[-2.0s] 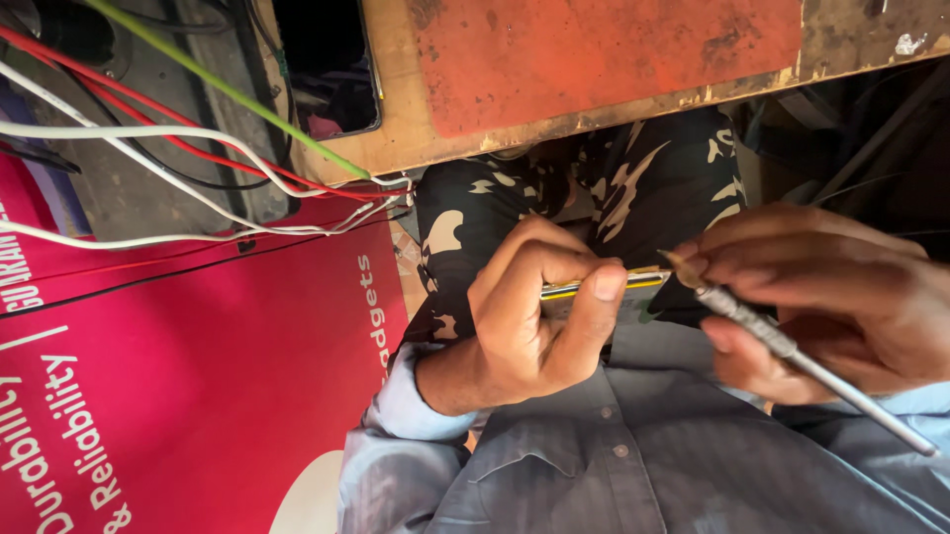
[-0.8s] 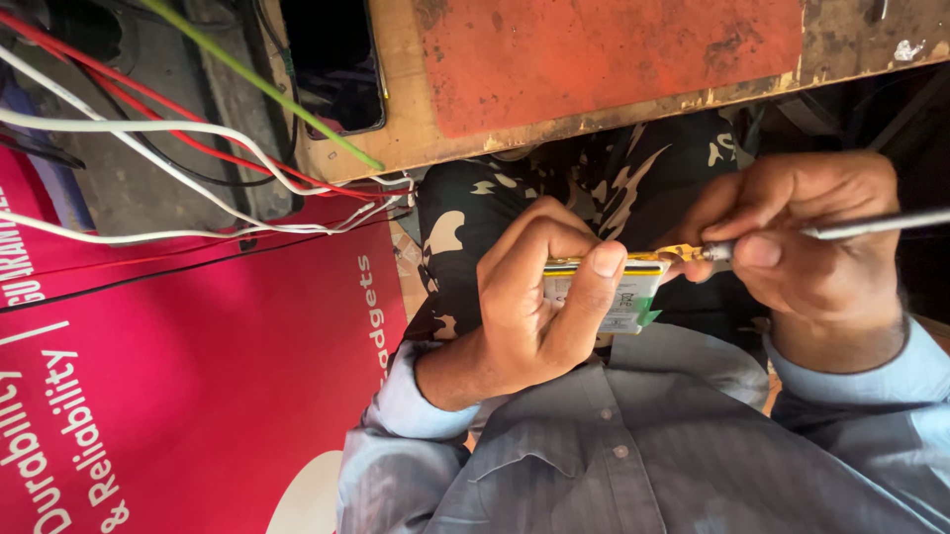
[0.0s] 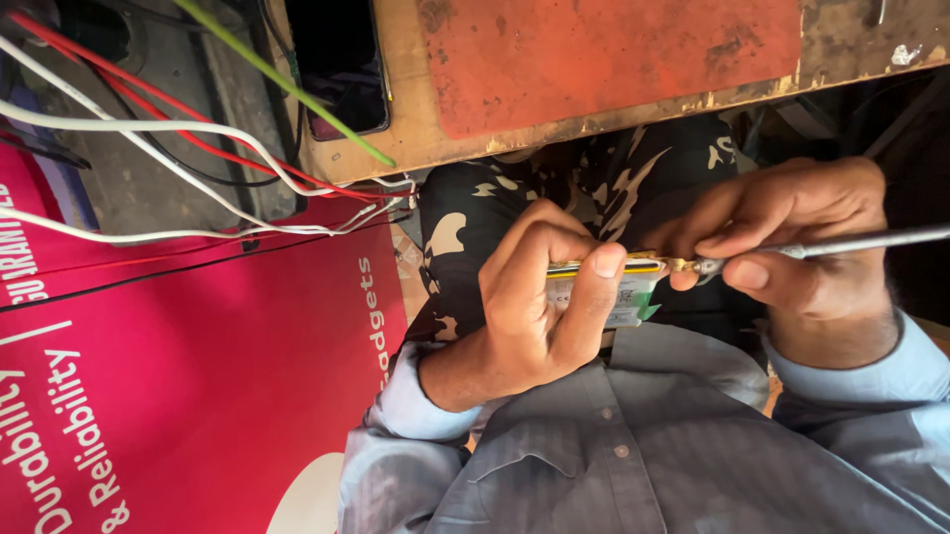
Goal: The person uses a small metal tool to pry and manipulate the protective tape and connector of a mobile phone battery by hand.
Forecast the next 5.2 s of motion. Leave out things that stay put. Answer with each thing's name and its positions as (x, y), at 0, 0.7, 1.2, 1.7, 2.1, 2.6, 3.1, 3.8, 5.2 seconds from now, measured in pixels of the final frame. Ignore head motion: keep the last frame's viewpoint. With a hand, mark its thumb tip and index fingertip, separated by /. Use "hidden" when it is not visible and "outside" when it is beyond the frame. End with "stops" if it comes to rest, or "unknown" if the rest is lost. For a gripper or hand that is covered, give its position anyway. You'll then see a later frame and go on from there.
phone battery with yellow tape edges: (623, 291) (629, 283) (622, 272) (604, 281) (628, 264) (598, 281) (601, 280) (625, 249) (579, 245)
metal craft knife: (819, 248) (841, 338) (728, 313) (699, 297) (753, 290) (713, 311) (707, 300) (729, 261) (708, 289)
left hand: (613, 246)/(588, 259) (616, 264)/(595, 267) (651, 257)/(624, 255) (645, 243)/(619, 249) (620, 242)/(591, 254) (646, 245)/(620, 251) (644, 236)/(621, 244) (624, 215)/(602, 223) (621, 205)/(596, 221)
right hand: (731, 264)/(723, 253) (717, 297)/(732, 258) (669, 228)/(702, 222) (642, 212)/(695, 225) (660, 244)/(709, 218) (660, 213)/(687, 212) (628, 212)/(691, 214) (638, 217)/(680, 195) (636, 190)/(672, 197)

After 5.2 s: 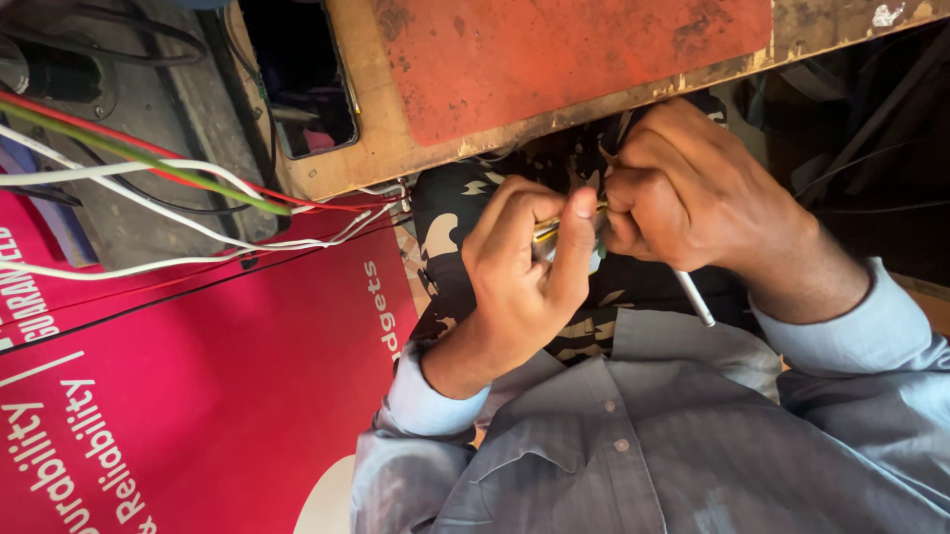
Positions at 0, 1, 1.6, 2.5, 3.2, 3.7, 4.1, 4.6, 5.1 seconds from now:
phone battery with yellow tape edges: (552, 240) (602, 235) (598, 245) (593, 245) (600, 252) (580, 261) (579, 268) (577, 267) (605, 261)
metal craft knife: (680, 274) (634, 3) stops
left hand: (589, 196)/(567, 215) (591, 208)/(579, 202) (590, 200)/(571, 219) (566, 208)/(582, 191) (583, 217)/(585, 202) (607, 223)/(603, 207) (610, 227)/(608, 215) (609, 225)/(605, 216) (579, 227)/(595, 215)
right hand: (606, 180)/(640, 184) (724, 29)/(743, 22) (610, 230)/(633, 196) (618, 207)/(633, 177) (631, 233)/(636, 206) (635, 200)/(654, 189) (613, 220)/(661, 199) (632, 213)/(665, 201) (732, 202)/(708, 185)

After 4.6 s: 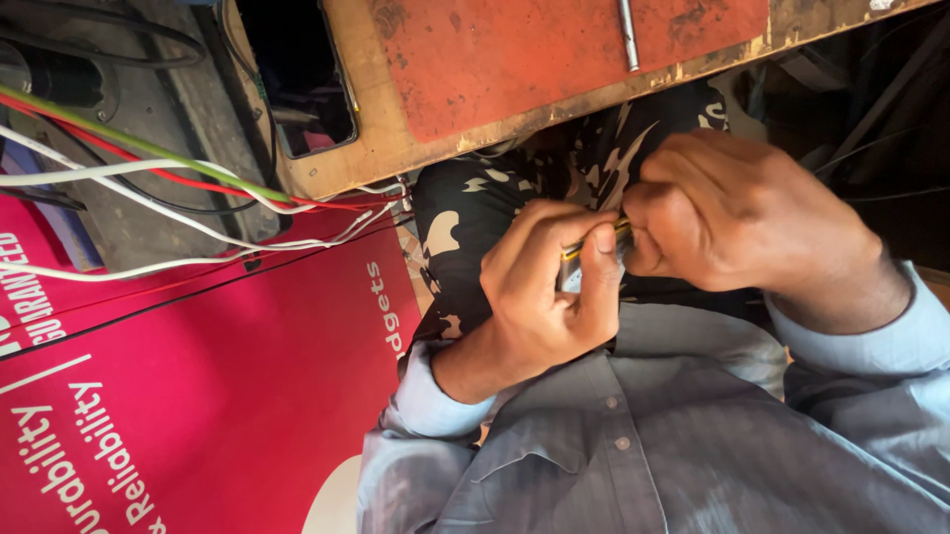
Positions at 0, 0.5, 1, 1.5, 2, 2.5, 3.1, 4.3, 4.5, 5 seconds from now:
phone battery with yellow tape edges: (573, 266) (601, 259) (597, 227) (598, 187) (596, 180) (597, 201) (627, 201) (640, 260) (637, 259) (627, 257)
left hand: (604, 223)/(601, 214) (575, 226)/(591, 213) (575, 203)/(585, 184) (596, 191)/(570, 117) (572, 181)/(560, 143) (544, 185)/(549, 174) (549, 205)/(550, 182) (575, 233)/(570, 231) (573, 232)/(572, 246) (571, 243)/(575, 249)
right hand: (629, 210)/(661, 198) (728, 199)/(704, 181) (618, 239)/(629, 189) (621, 195)/(646, 168) (631, 196)/(648, 163) (628, 206)/(646, 173) (653, 187)/(661, 190) (669, 228)/(639, 199) (663, 232)/(636, 207) (662, 238)/(631, 216)

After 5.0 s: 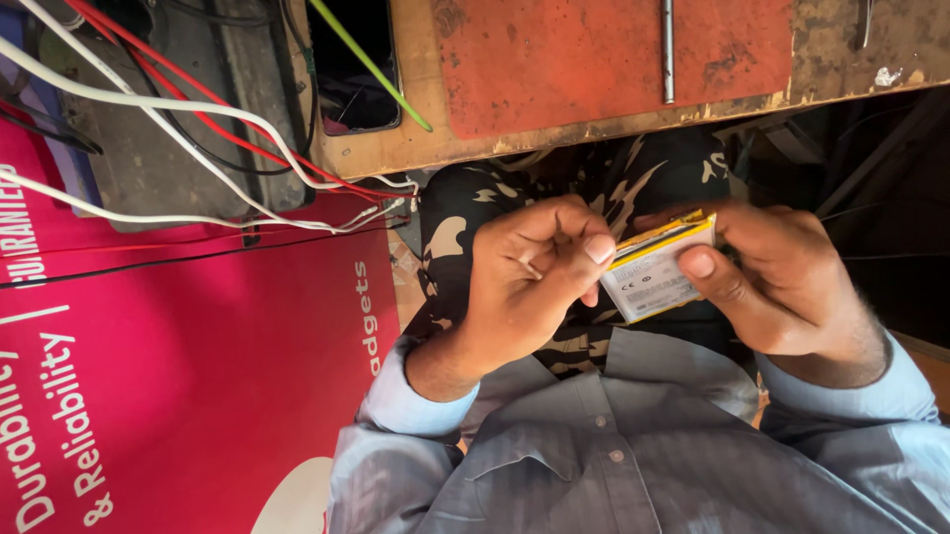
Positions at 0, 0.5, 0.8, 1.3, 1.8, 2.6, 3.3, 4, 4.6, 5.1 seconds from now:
phone battery with yellow tape edges: (655, 267) (655, 253) (640, 257) (618, 267) (600, 265) (647, 255) (620, 245) (602, 247) (632, 209) (636, 166)
left hand: (603, 246)/(605, 253) (626, 258)/(621, 233) (629, 255)/(617, 243) (642, 253)/(623, 249) (636, 242)/(615, 245) (625, 250)/(616, 239) (646, 235)/(620, 233) (631, 222)/(612, 221) (612, 193)/(611, 181) (619, 191)/(603, 171)
right hand: (690, 253)/(660, 229) (674, 251)/(675, 233) (663, 241)/(708, 222) (670, 222)/(702, 225) (665, 221)/(695, 232) (682, 276)/(730, 238) (652, 206)/(684, 216) (644, 222)/(690, 219) (638, 234)/(673, 187) (631, 178)/(672, 188)

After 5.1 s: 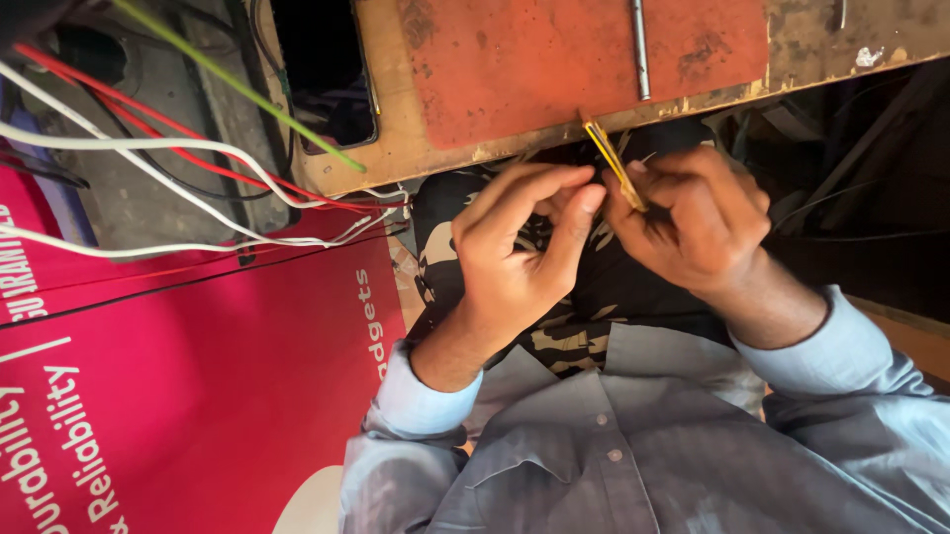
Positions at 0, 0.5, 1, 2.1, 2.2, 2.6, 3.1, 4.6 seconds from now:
phone battery with yellow tape edges: (613, 163) (592, 161) (589, 167) (593, 161) (595, 163) (594, 161) (602, 155) (591, 162)
left hand: (593, 190)/(576, 171) (598, 211)/(583, 194) (598, 206)/(587, 213) (610, 226)/(598, 216) (614, 231)/(600, 217) (625, 221)/(601, 213) (612, 216)/(616, 200) (595, 211)/(590, 195)
right hand: (609, 175)/(649, 183) (599, 178)/(624, 186) (589, 186)/(620, 193) (624, 233)/(628, 214) (626, 233)/(629, 218) (637, 227)/(628, 214) (647, 212)/(644, 199) (609, 236)/(625, 195)

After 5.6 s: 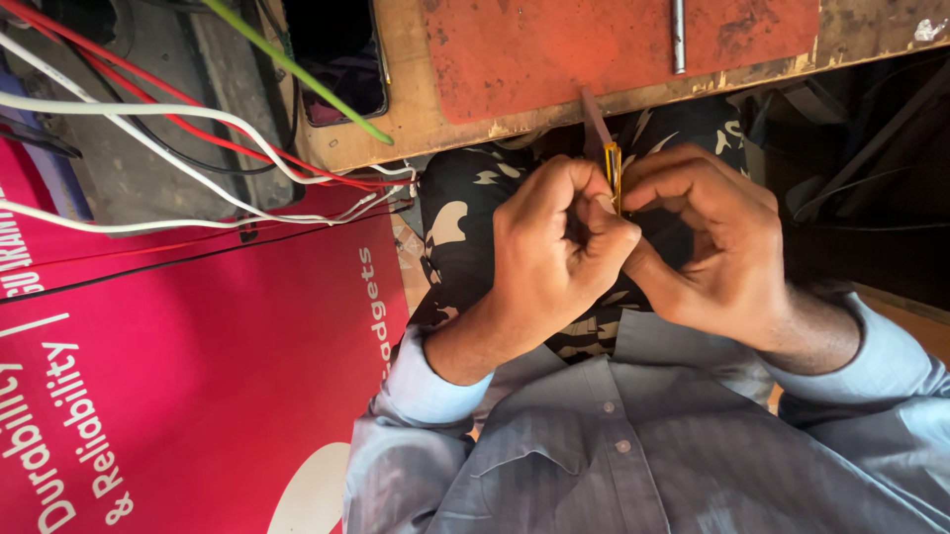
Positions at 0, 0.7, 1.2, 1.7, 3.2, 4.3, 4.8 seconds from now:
phone battery with yellow tape edges: (604, 148) (636, 222) (618, 237) (616, 256) (642, 271) (640, 289) (646, 270)
left hand: (616, 205)/(598, 199) (643, 217)/(623, 155) (645, 236)/(636, 212) (653, 254)/(633, 251) (629, 241)/(633, 235) (613, 248)/(638, 236) (632, 250)/(642, 236)
right hand: (620, 230)/(633, 195) (694, 188)/(690, 154) (654, 208)/(687, 195) (637, 241)/(680, 223) (650, 261)/(689, 239) (682, 279)/(711, 236) (680, 244)/(694, 254)

